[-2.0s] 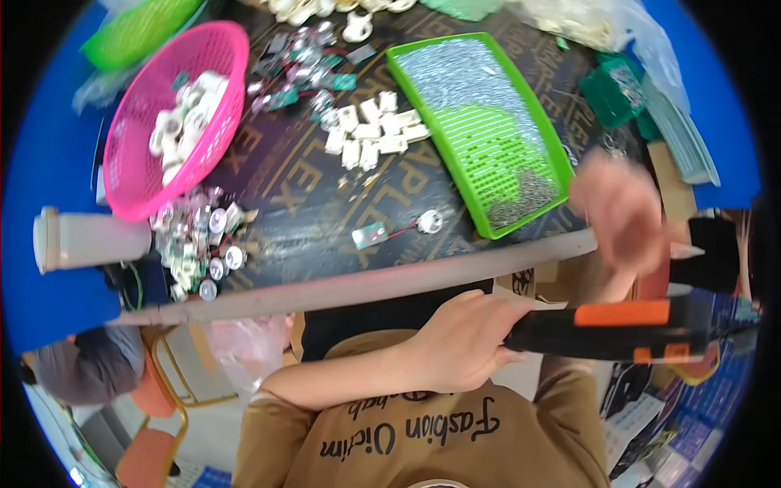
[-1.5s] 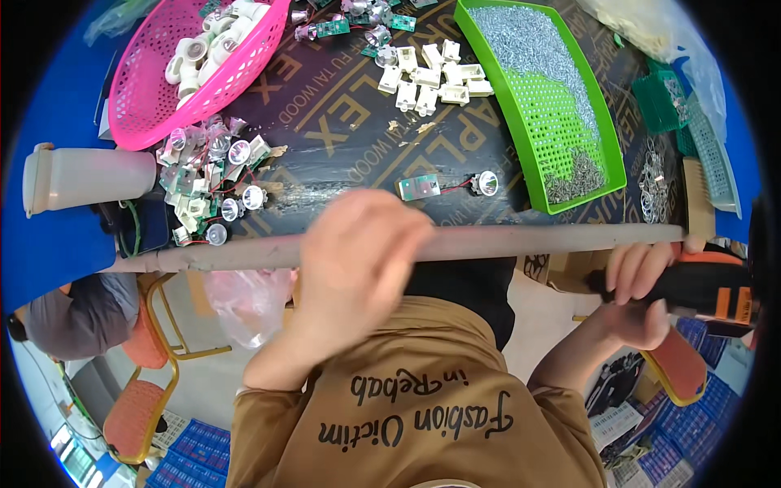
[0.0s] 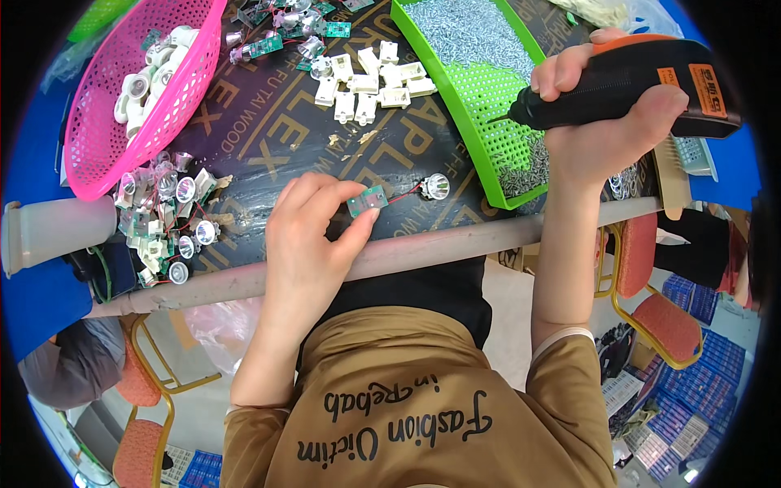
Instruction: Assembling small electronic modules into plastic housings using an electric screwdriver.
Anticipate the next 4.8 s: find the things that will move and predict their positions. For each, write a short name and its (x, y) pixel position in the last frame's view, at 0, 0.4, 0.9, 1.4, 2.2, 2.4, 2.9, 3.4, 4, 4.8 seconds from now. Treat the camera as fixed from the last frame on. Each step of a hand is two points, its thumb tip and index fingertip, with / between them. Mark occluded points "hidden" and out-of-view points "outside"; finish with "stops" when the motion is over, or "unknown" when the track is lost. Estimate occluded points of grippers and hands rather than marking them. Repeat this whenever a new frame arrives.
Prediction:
black and orange electric screwdriver: (628, 91) (626, 93) (598, 146) (495, 142) (449, 142) (442, 149) (609, 130) (640, 116) (635, 116) (501, 236)
LED circuit module in white housing: (375, 199) (377, 199) (386, 194) (393, 194) (390, 194) (390, 193) (391, 197) (381, 199) (379, 200) (395, 198)
left hand: (367, 216)/(356, 192) (369, 218)/(357, 194) (375, 211)/(366, 188) (382, 211)/(371, 188) (379, 213)/(371, 192) (382, 210)/(371, 188) (380, 212)/(370, 194) (375, 213)/(362, 194) (373, 214)/(359, 193) (376, 220)/(373, 189)
right hand: (689, 125)/(587, 34) (686, 144)/(588, 44) (744, 245)/(643, 54) (708, 326)/(446, 16) (705, 362)/(384, 28) (707, 350)/(362, 48) (744, 284)/outside (716, 202)/(625, 67) (708, 191)/(622, 68) (644, 466)/(513, 86)

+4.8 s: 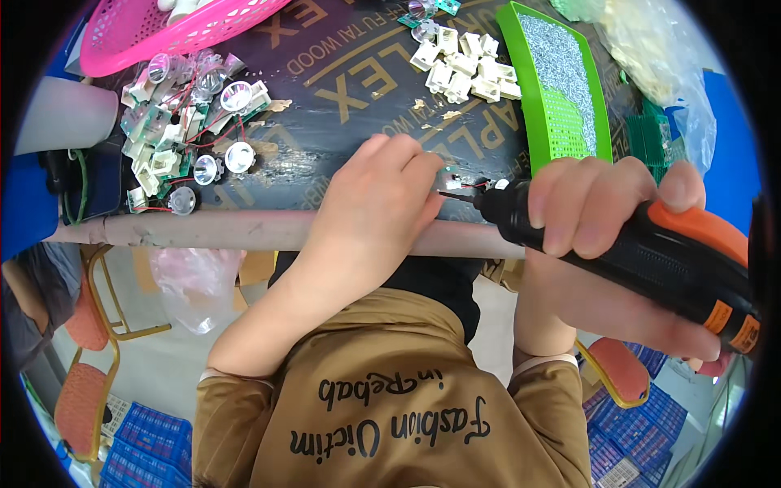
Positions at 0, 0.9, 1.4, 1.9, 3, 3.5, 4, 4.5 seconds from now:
black and orange electric screwdriver: (628, 248) (632, 249) (615, 244) (601, 233) (585, 248) (587, 258) (694, 288) (677, 239)
LED circuit module in white housing: (454, 182) (454, 182) (449, 180) (449, 180) (448, 180) (448, 182) (441, 183) (319, 81)
left hand: (427, 198)/(438, 166) (438, 203)/(440, 188) (427, 200)/(434, 166) (427, 199)/(424, 182) (429, 198)/(422, 182) (435, 199)/(425, 181) (428, 197)/(424, 172) (220, 147)/(184, 125)
right hand: (682, 421)/(689, 169) (686, 400)/(698, 203) (682, 431)/(692, 180) (673, 433)/(669, 131) (652, 447)/(654, 134) (651, 433)/(630, 176) (694, 361)/(710, 251) (678, 259)/(681, 259)

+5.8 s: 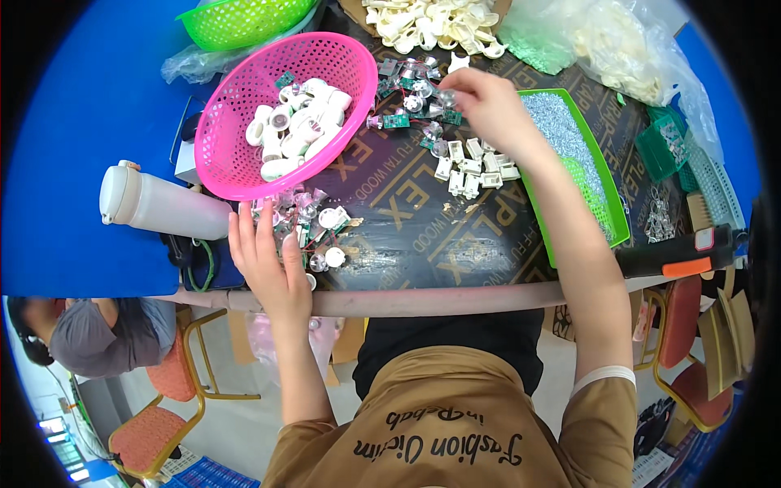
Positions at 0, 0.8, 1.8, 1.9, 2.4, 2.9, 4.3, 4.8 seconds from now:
green circuit board with wired LED lens: (448, 100) (464, 239) (478, 258) (474, 258) (476, 280) (514, 247) (474, 264) (472, 264)
green circuit board with wired LED lens: (451, 116) (465, 214) (389, 225) stops
small white plastic housing: (456, 183) (456, 183) (456, 183) (456, 183) (456, 183) (452, 183) (459, 266) (465, 265)
left hand: (289, 235)/(267, 203) (451, 246)/(455, 193) (483, 274)/(478, 237) (469, 270)/(475, 232) (470, 277)/(487, 224) (438, 178)/(450, 170) (459, 277)/(456, 256) (463, 278)/(463, 254)
right hand: (455, 97)/(444, 88) (527, 220)/(515, 205) (530, 272)/(523, 274) (524, 279)/(515, 282) (485, 291)/(486, 265) (516, 260)/(522, 236) (480, 274)/(482, 255) (482, 273)/(485, 260)

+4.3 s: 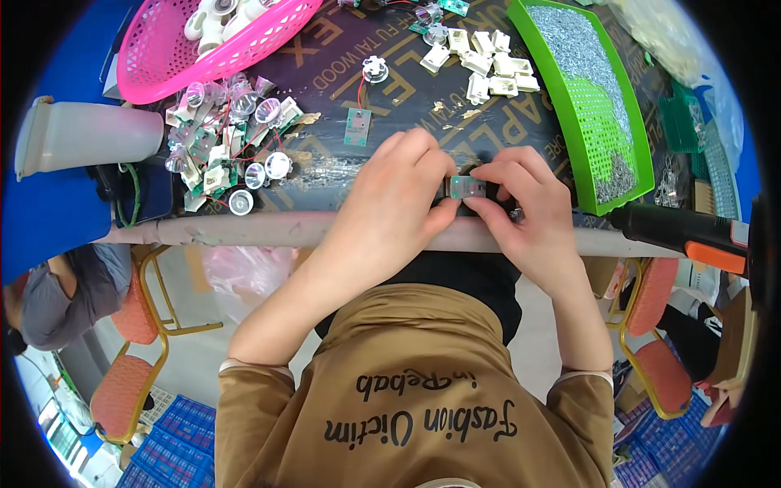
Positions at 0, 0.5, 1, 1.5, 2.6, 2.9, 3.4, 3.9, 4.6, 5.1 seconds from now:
green circuit board with wired LED lens: (358, 124) (358, 124) (358, 124) (358, 124) (403, 104) (528, 103) (487, 134) (451, 133) stops
small white plastic housing: (477, 89) (477, 89) (477, 89) (459, 115) (451, 131) (447, 131) (442, 132) stops
left hand: (446, 200)/(446, 172) (451, 202)/(455, 172) (456, 204)/(456, 178) (432, 153)/(444, 125) (391, 123)/(399, 73) (489, 121)/(527, 56) (432, 143)/(427, 118) (432, 147)/(425, 122) stops
right hand: (474, 201)/(480, 176) (477, 200)/(483, 184) (495, 158)/(498, 137) (477, 118)/(468, 99) (489, 115)/(491, 95) (531, 131)/(541, 98) (502, 139)/(498, 120) (470, 144)/(459, 120) stops

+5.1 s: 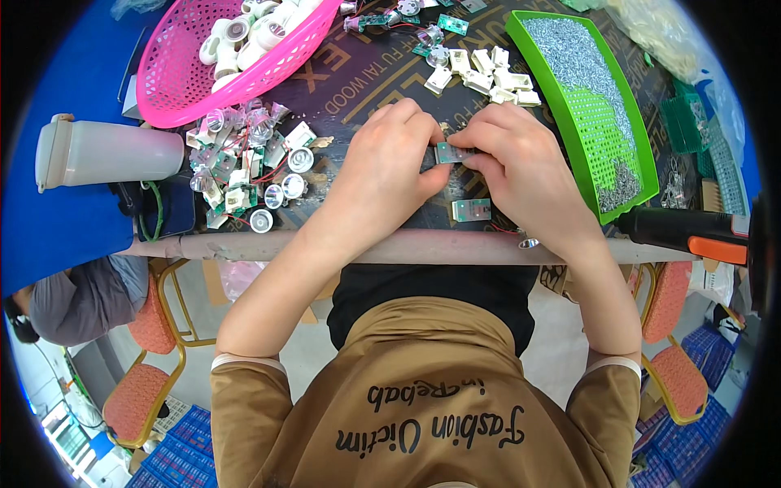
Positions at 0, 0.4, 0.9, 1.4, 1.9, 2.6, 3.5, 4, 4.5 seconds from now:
black and orange electric screwdriver: (692, 232) (692, 232) (692, 232) (692, 232) (692, 232) (692, 232) (688, 242) (694, 263) (705, 186)
green circuit board with wired LED lens: (453, 152) (455, 154) (451, 157) (456, 159) (459, 160) (464, 162) stops
small white plastic housing: (445, 154) (450, 155) (446, 158) (451, 160) (454, 160) (458, 163) stops
left hand: (439, 166)/(432, 144) (432, 163)/(434, 125) unknown
right hand: (475, 157)/(464, 145) (479, 159)/(469, 148) (476, 164)/(467, 154) (487, 169)/(473, 156) (484, 165)/(473, 154) (479, 172)/(469, 149) (680, 265)/(706, 199) (696, 271)/(720, 214) (742, 263)/(706, 136)

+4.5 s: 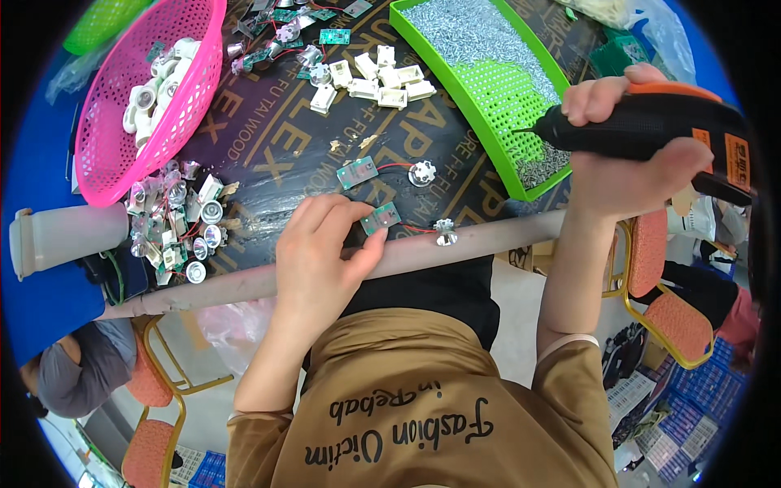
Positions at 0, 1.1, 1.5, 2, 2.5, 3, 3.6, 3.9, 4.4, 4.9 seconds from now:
black and orange electric screwdriver: (641, 124) (628, 114) (643, 129) (410, 228) (349, 237) (358, 250) (504, 201) (657, 123) (639, 111) (634, 108)
left hand: (376, 235)/(363, 214) (379, 233)/(364, 214) (382, 233)/(369, 213) (391, 232)/(376, 214) (391, 231)/(378, 210) (390, 231)/(375, 214) (391, 233)/(374, 218) (387, 234)/(373, 214) stops
right hand: (715, 203)/(634, 67) (692, 156)/(608, 63) (737, 210)/(668, 66) (670, 450)/(464, 65) (634, 477)/(374, 104) (627, 448)/(363, 153) (676, 438)/(592, 30) (740, 223)/(664, 64) (715, 188)/(624, 55) (716, 190)/(623, 61)

